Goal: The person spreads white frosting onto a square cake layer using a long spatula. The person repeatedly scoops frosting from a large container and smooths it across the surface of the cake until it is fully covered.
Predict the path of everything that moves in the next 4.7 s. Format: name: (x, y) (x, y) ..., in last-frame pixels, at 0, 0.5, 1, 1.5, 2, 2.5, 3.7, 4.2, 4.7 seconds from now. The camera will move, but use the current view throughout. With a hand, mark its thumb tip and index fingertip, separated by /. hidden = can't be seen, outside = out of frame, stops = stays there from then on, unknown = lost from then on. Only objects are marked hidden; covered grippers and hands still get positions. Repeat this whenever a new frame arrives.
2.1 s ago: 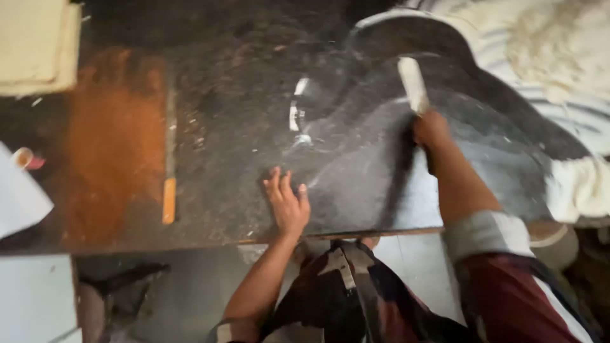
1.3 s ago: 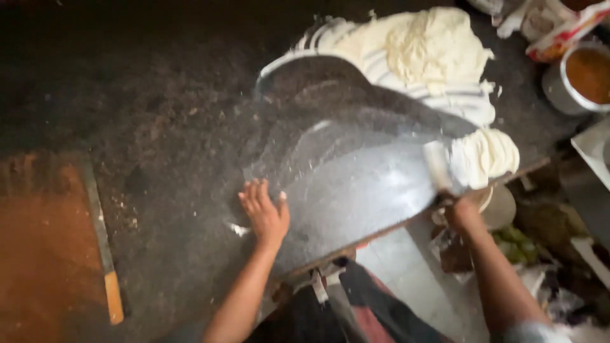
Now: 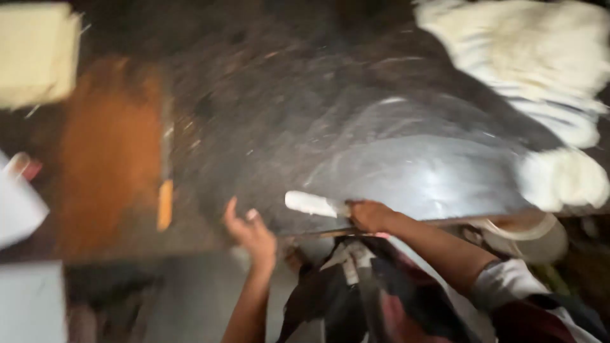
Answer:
long metal spatula with black handle: (329, 207) (499, 202) (526, 168) (548, 218) (502, 236) outside outside hidden hidden
left hand: (253, 210)/(233, 200) (343, 212)/(332, 193) (502, 223)/(494, 222) (481, 259)/(467, 241) (440, 263)/(435, 251) outside outside outside outside
right hand: (354, 213)/(348, 201) (486, 233)/(487, 213) (494, 196)/(503, 184) (582, 170)/(582, 163) (483, 252)/(482, 237) outside outside outside outside

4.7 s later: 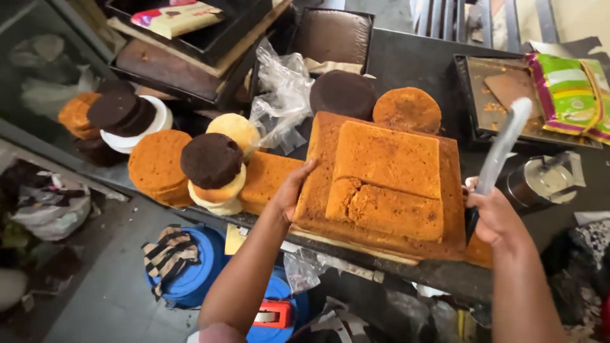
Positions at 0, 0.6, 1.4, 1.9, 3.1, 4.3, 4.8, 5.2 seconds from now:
long metal spatula with black handle: (494, 162) (540, 161) (523, 287) (461, 245) (457, 271) (415, 263) outside outside
stack of brown rectangular cake slabs: (383, 183) (408, 164) (385, 158) (385, 158) (385, 158) hidden hidden hidden
golden square cake layer: (355, 246) (355, 246) (355, 246) (362, 235) (359, 287) (298, 302) outside outside
left hand: (313, 159)/(336, 164) (345, 133)/(368, 142) (283, 261)/(281, 258) (274, 227)/(284, 230) (272, 283)/(297, 279) (191, 311)/(227, 300) outside outside
right hand: (468, 201)/(469, 187) (497, 198)/(503, 186) (484, 293)/(486, 290) (440, 252)/(439, 249) (433, 290)/(430, 282) (393, 291)/(389, 271) outside outside

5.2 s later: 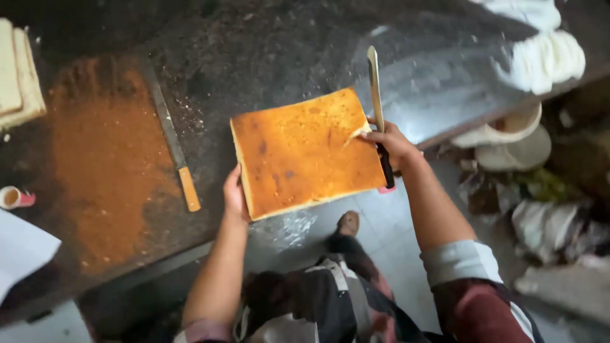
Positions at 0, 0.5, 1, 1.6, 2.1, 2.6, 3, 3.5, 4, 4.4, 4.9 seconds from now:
long metal spatula with black handle: (379, 116) (429, 108) (491, 95) (467, 68) (529, 84) (536, 99) (412, 82) (385, 78) (386, 44) (388, 101) (391, 106)
golden square cake layer: (307, 152) (310, 145) (310, 127) (296, 116) stops
left hand: (240, 170)/(259, 165) (292, 118)/(267, 94) (347, 101)/(330, 66) (404, 120)/(379, 90) (407, 125)/(377, 99) (399, 124)/(371, 99) (398, 123)/(369, 97) (397, 122)/(366, 100) (385, 130)/(367, 105) (376, 135)/(359, 116) (359, 144)/(325, 127)
right hand: (365, 140)/(365, 125) (409, 127)/(415, 113) (466, 116)/(470, 103) (468, 87)/(461, 79) (526, 105)/(529, 95) (534, 120)/(536, 118) (438, 89)/(426, 82) (409, 75)/(383, 75) (406, 56)/(394, 48) (408, 104)/(393, 98) (411, 118)/(397, 110)

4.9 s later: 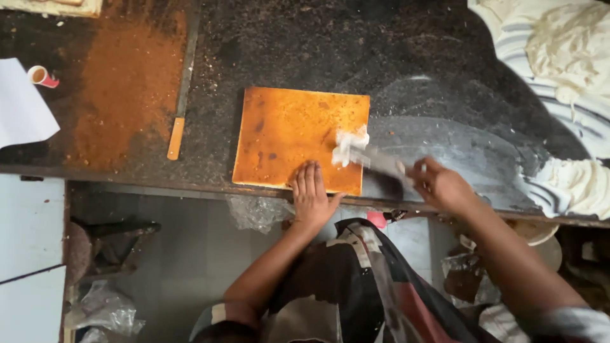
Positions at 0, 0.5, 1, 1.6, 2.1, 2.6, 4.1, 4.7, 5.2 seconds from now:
long metal spatula with black handle: (393, 167) (400, 172) (377, 171) (322, 174) (341, 209) (291, 170) (272, 187) (260, 143) (290, 184)
left hand: (344, 192)/(315, 162) (355, 196)/(330, 154) (343, 194)/(295, 163) (235, 182)/(232, 170) (232, 190)/(223, 182) (230, 178)/(236, 170) (221, 235)/(227, 231) (246, 203)/(242, 183) (238, 231)/(227, 222)
right hand: (409, 188)/(398, 173) (401, 187)/(397, 179) (396, 194)/(385, 177) (331, 209)/(329, 190) (342, 222)/(338, 226) (299, 192)/(296, 172) (365, 118)/(361, 111) (263, 171)/(267, 181) (321, 159)/(321, 158)

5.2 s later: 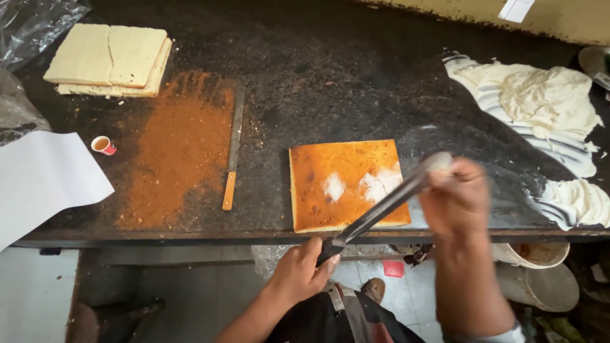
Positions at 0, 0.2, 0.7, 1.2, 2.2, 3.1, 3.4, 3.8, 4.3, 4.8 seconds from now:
long metal spatula with black handle: (381, 210) (322, 219) (329, 192) (345, 180) (363, 168) (321, 189) (387, 193) (498, 230) (543, 155) (559, 133)
left hand: (333, 258)/(319, 251) (301, 261)/(292, 257) (318, 246)/(304, 237) (334, 226)/(324, 227) (350, 212)/(342, 212) (308, 235)/(301, 237) (358, 237)/(352, 221) (428, 236)/(423, 200) (595, 202)/(576, 178) outside
right hand: (434, 177)/(440, 174) (424, 165)/(420, 160) (344, 227)/(334, 205) (368, 227)/(363, 198) (387, 217)/(367, 197) (423, 169)/(425, 154) (368, 219)/(378, 197) (496, 238)/(509, 223) (545, 156)/(550, 153) (564, 115)/(552, 114)

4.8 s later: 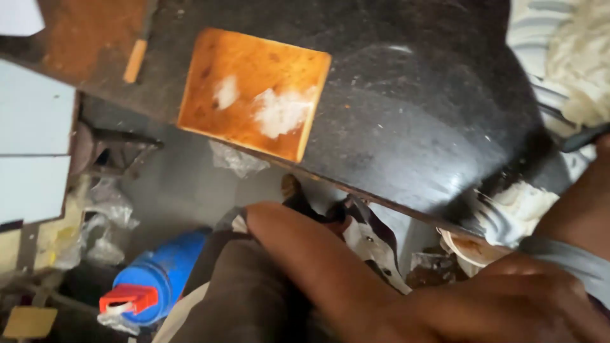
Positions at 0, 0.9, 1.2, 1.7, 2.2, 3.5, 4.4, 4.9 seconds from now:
long metal spatula with black handle: (589, 136) (437, 186) (368, 194) (380, 233) (387, 222) (382, 183) (353, 195) (218, 125)
golden square cake layer: (255, 92) (223, 117) (218, 120) (206, 126) (231, 117) (250, 117) stops
left hand: outside (161, 134)/(168, 138) (170, 158)/(177, 158) (199, 154)/(194, 117) (226, 101)/(228, 64) (175, 140)/(181, 137) (176, 145)/(185, 142) (156, 144)/(174, 145)
right hand: outside/(602, 101) (427, 204)/(441, 190) (365, 224)/(372, 207) (366, 254)/(382, 234) (370, 244)/(391, 231) (375, 217)/(382, 195) (349, 215)/(365, 193) (230, 155)/(231, 138)

